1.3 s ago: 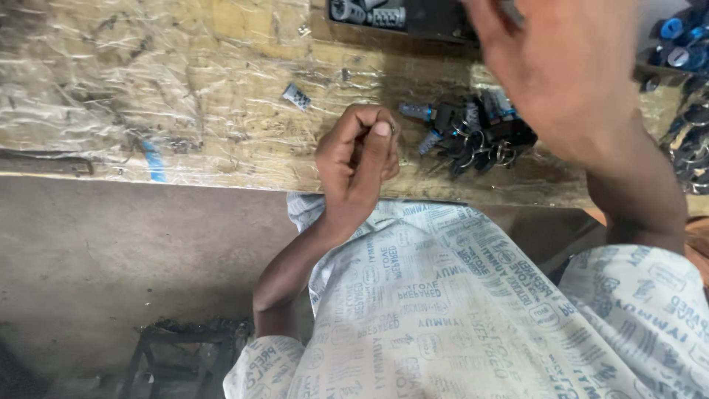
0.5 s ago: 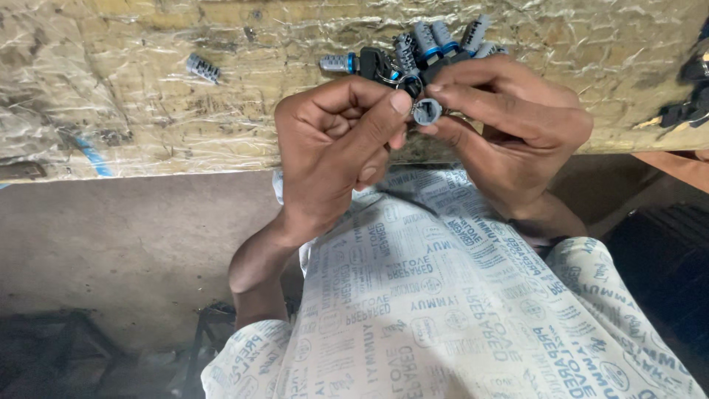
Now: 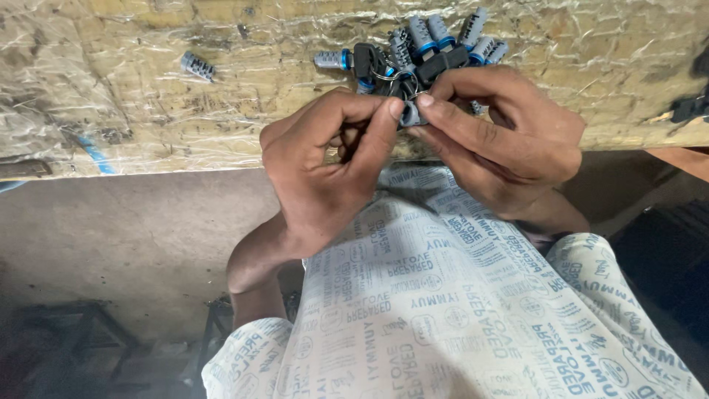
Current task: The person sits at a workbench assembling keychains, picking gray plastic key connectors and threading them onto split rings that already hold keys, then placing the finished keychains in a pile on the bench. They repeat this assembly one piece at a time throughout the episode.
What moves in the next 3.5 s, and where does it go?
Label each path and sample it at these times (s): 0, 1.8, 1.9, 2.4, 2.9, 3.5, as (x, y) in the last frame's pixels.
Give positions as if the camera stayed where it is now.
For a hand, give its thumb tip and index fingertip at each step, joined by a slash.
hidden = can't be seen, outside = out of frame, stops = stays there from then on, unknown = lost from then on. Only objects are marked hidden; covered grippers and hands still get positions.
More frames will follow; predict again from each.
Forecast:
bunch of black keys with gray cylinders: (410, 58) (410, 58) (410, 58) (410, 58) (410, 58) (431, 75)
gray slotted cylinder: (411, 113) (344, 145) (373, 160) (398, 216) (367, 179) (350, 124)
small blue cap: hidden hidden (452, 104) (402, 220) (368, 177) (363, 125)
left hand: (389, 109)/(383, 116) (339, 132)/(335, 120) (366, 151)/(370, 140) (399, 215)/(390, 189) (383, 158)/(393, 145) (359, 133)/(365, 107)
right hand: (416, 122)/(428, 100) (534, 12)/(534, 16) (467, 98)/(472, 91) (399, 240)/(402, 204) (380, 183)/(383, 170) (420, 141)/(430, 123)

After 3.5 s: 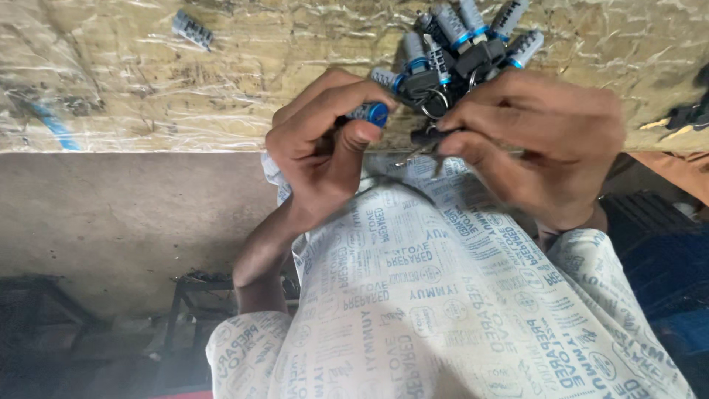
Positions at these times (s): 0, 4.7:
left hand: (375, 123)/(380, 94) (352, 83)/(359, 82)
right hand: (436, 135)/(448, 117) outside

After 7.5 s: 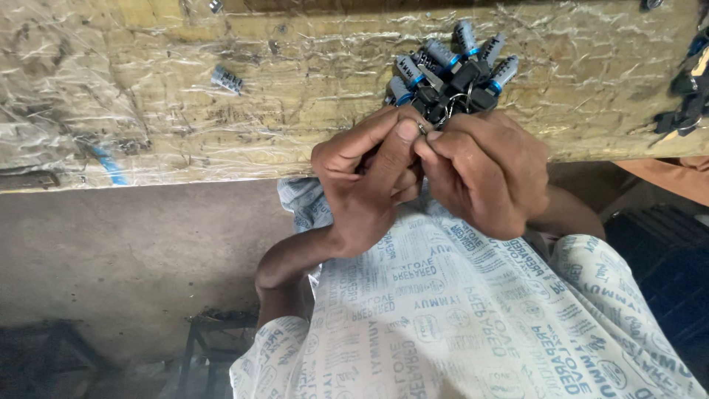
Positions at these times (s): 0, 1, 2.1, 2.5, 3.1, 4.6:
gray slotted cylinder: hidden hidden (459, 136) (443, 132) (435, 150) (389, 104)
tiny metal clip: (422, 129) (342, 92) (447, 133) hidden hidden hidden
left hand: (408, 127)/(428, 125) (329, 96)/(339, 92) (431, 129)/(435, 137) (424, 121)/(415, 136) (416, 141)/(399, 153) (383, 102)/(378, 94)
right hand: (420, 130)/(452, 126) outside (487, 124)/(465, 105) (452, 122)/(449, 102) (477, 135)/(445, 123) unknown

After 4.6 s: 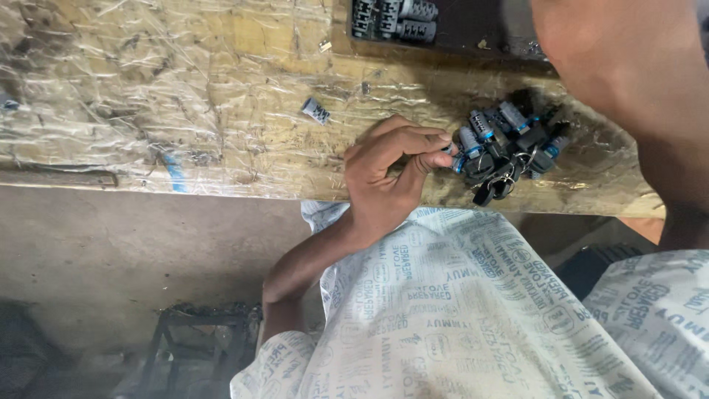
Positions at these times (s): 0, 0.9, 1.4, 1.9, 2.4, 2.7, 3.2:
gray slotted cylinder: (450, 150) (465, 170) (469, 232) (445, 256) (411, 178) (428, 160) (428, 175)
small blue cap: hidden (495, 169) (499, 227) (459, 201) (422, 177) (439, 162) (436, 177)
left hand: (442, 146)/(442, 140) (459, 177)/(461, 165) (458, 228)/(468, 230) (454, 249)/(456, 224) (431, 185)/(428, 165) (448, 175)/(442, 150) (444, 183)/(439, 162)

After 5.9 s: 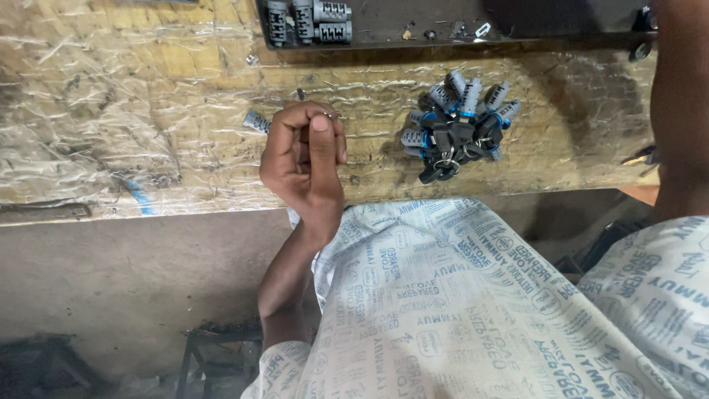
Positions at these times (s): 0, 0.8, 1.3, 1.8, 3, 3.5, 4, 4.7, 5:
tiny metal clip: (330, 115) (328, 121) (443, 163) (457, 165) hidden hidden hidden (452, 172) (452, 182)
left hand: (320, 120)/(328, 118) (317, 121)/(323, 123) (427, 161)/(428, 164) (448, 164)/(442, 166) (371, 109)/(373, 112) (383, 111)/(382, 115) (367, 108)/(376, 115) (438, 172)/(449, 174) (434, 177)/(445, 178)

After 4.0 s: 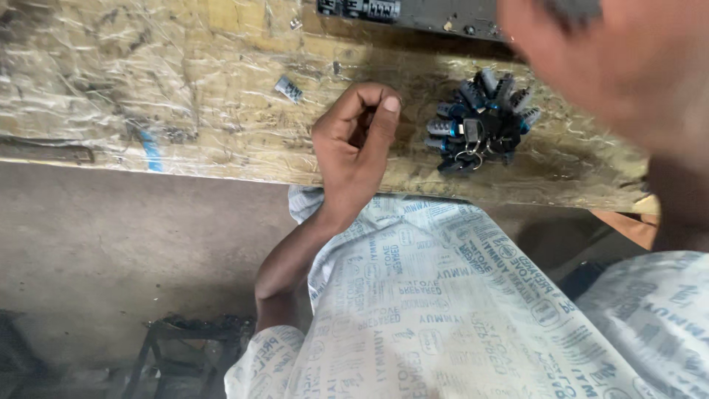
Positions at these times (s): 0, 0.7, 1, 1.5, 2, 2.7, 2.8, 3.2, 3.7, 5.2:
gray slotted cylinder: hidden hidden hidden hidden hidden (453, 121) (447, 148) (456, 158) (461, 160) (350, 127)
tiny metal clip: hidden (471, 168) (471, 175) (453, 156) (416, 151) (410, 131) (428, 144) (447, 155) hidden hidden
left hand: (393, 98)/(399, 106) (458, 164)/(466, 170) (453, 170)/(462, 173) (443, 157)/(450, 149) (400, 144)/(409, 142) (396, 127)/(409, 146) (411, 135)/(419, 157) (435, 151)/(431, 161) (449, 156)/(439, 155) (343, 126)/(335, 116)
right hand: (490, 61)/(514, 43) (472, 171)/(494, 177) (474, 165)/(499, 175) (457, 158)/(456, 150) (451, 109)/(446, 96) (483, 111)/(482, 96) (467, 146)/(466, 127) (458, 164)/(473, 140) (454, 164)/(476, 149) unknown

